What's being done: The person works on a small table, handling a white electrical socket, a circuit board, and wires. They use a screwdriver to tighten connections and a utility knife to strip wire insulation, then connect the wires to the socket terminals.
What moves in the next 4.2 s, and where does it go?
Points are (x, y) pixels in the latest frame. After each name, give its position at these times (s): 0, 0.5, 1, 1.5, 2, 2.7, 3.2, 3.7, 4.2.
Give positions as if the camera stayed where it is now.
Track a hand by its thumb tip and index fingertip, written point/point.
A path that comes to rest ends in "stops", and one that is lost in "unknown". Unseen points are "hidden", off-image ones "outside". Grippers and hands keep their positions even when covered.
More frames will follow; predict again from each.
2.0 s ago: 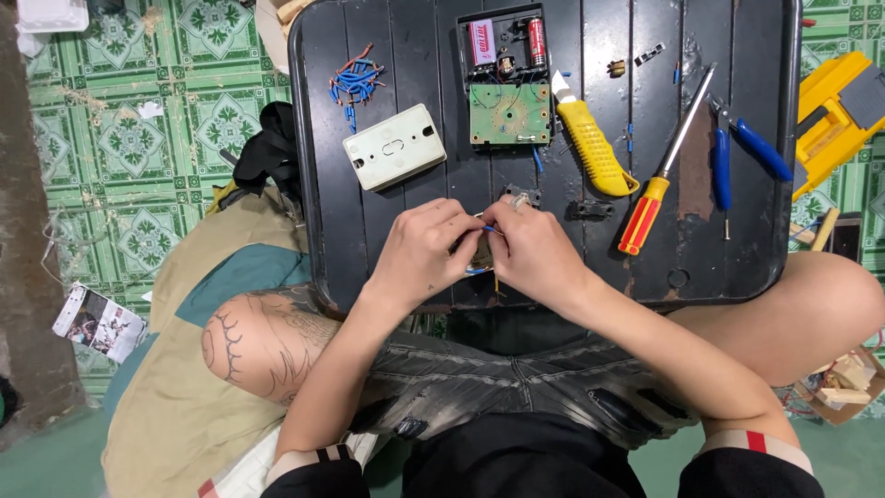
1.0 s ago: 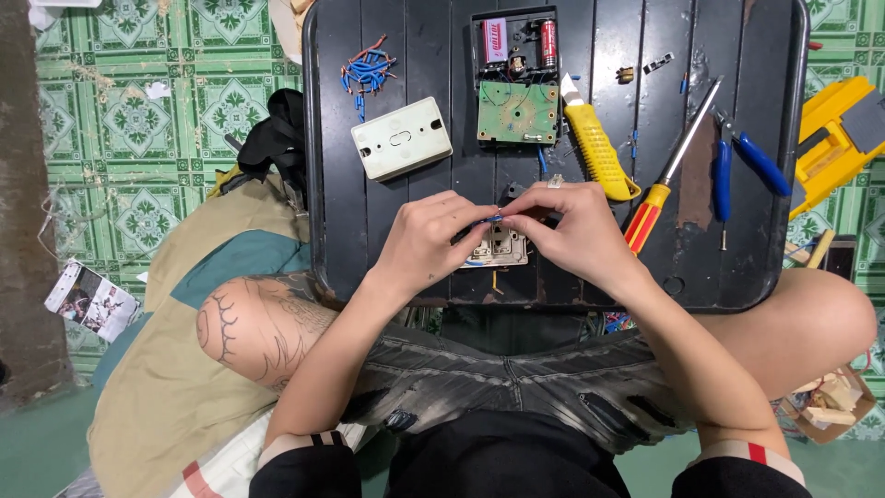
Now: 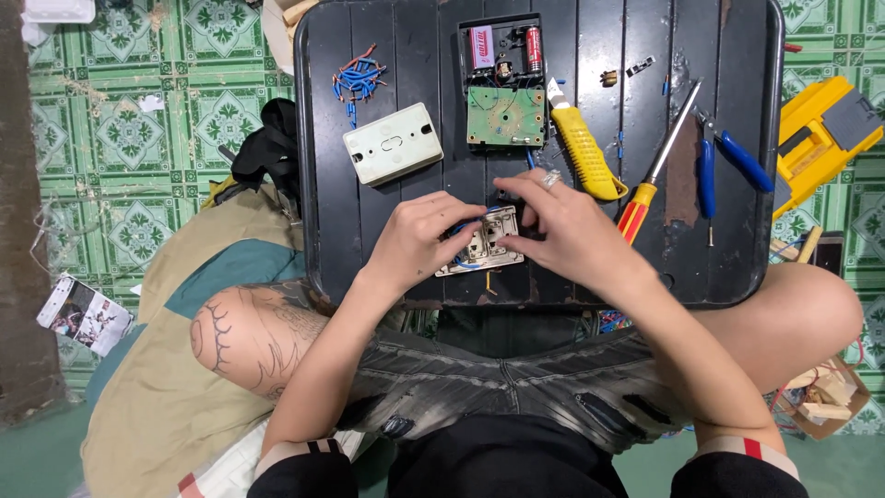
white socket plate with blue wires: (481, 241) (479, 236) (474, 232) (472, 219) (479, 222) (488, 215) stops
dark gray socket module: (506, 195) (506, 195) (529, 183) (507, 212) (492, 217) (472, 218) (485, 218) (480, 219) hidden
left hand: (476, 219)/(485, 210) (474, 230)/(483, 206) (460, 234)/(467, 218) (462, 261)/(462, 198) (463, 260)/(469, 196) (466, 244)/(479, 178) (455, 236)/(483, 172) (466, 239)/(486, 175) (458, 244)/(487, 174)
right hand: (509, 236)/(502, 186) (542, 215)/(535, 200) (538, 204)/(540, 197) (522, 241)/(510, 227) (502, 243)/(495, 214) (485, 238)/(489, 209) (495, 238)/(505, 206) (503, 229)/(506, 222) (477, 238)/(492, 233)

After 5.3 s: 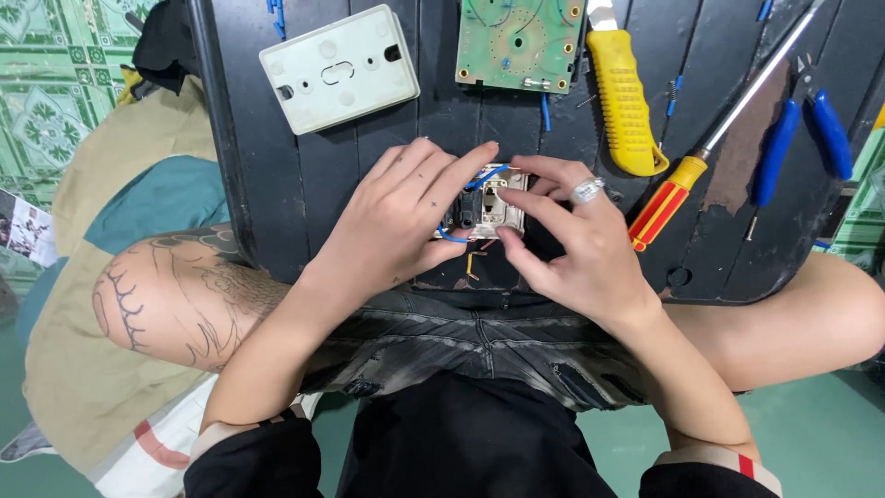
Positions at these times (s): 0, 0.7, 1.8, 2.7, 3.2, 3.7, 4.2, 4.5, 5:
white socket plate with blue wires: (481, 202) (483, 202) (458, 206) (463, 193) (450, 210) (452, 215) (478, 221) (489, 228) (461, 228)
dark gray socket module: (467, 208) (461, 209) (448, 202) (452, 204) (439, 222) (439, 223) (478, 239) (490, 243) (464, 231)
left hand: (473, 234)/(488, 147) (463, 247)/(474, 183) (440, 244)/(459, 135) (462, 210)/(439, 126) (453, 231)/(431, 146) (454, 229)/(428, 161) (477, 245)/(465, 167) (486, 253)/(475, 175) (480, 240)/(451, 181)
right hand: (502, 221)/(502, 193) (502, 217)/(507, 193) (473, 238)/(538, 235) (484, 236)/(529, 176) (493, 225)/(519, 187) (492, 225)/(501, 210) (497, 232)/(520, 220) (505, 236)/(509, 208) (506, 223)/(519, 218)

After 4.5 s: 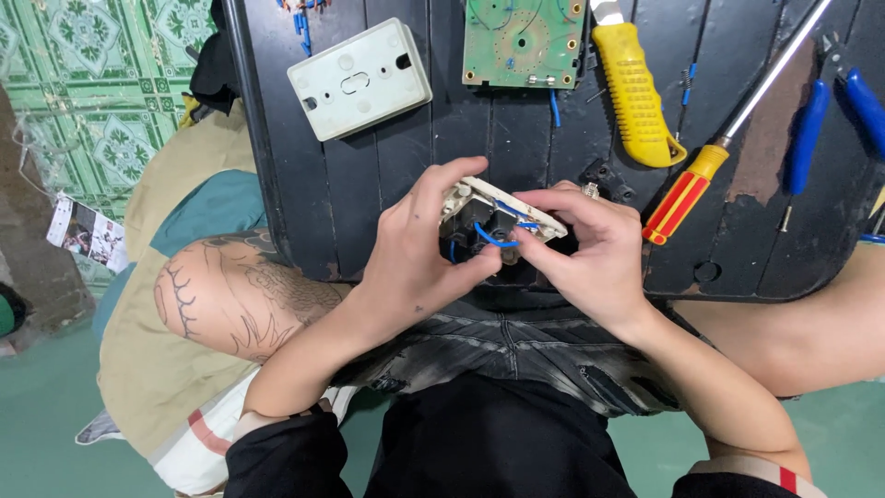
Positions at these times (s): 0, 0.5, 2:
white socket plate with blue wires: (498, 219) (470, 219) (453, 182)
dark gray socket module: (499, 232) (473, 221) (444, 182)
red and yellow screwdriver: (716, 151) (716, 151) (823, 138)
left hand: (496, 243)/(480, 166) (488, 230)/(458, 173) (453, 190)/(428, 139)
right hand: (515, 226)/(517, 198) (514, 213)/(526, 207) (835, 188)/(810, 160)

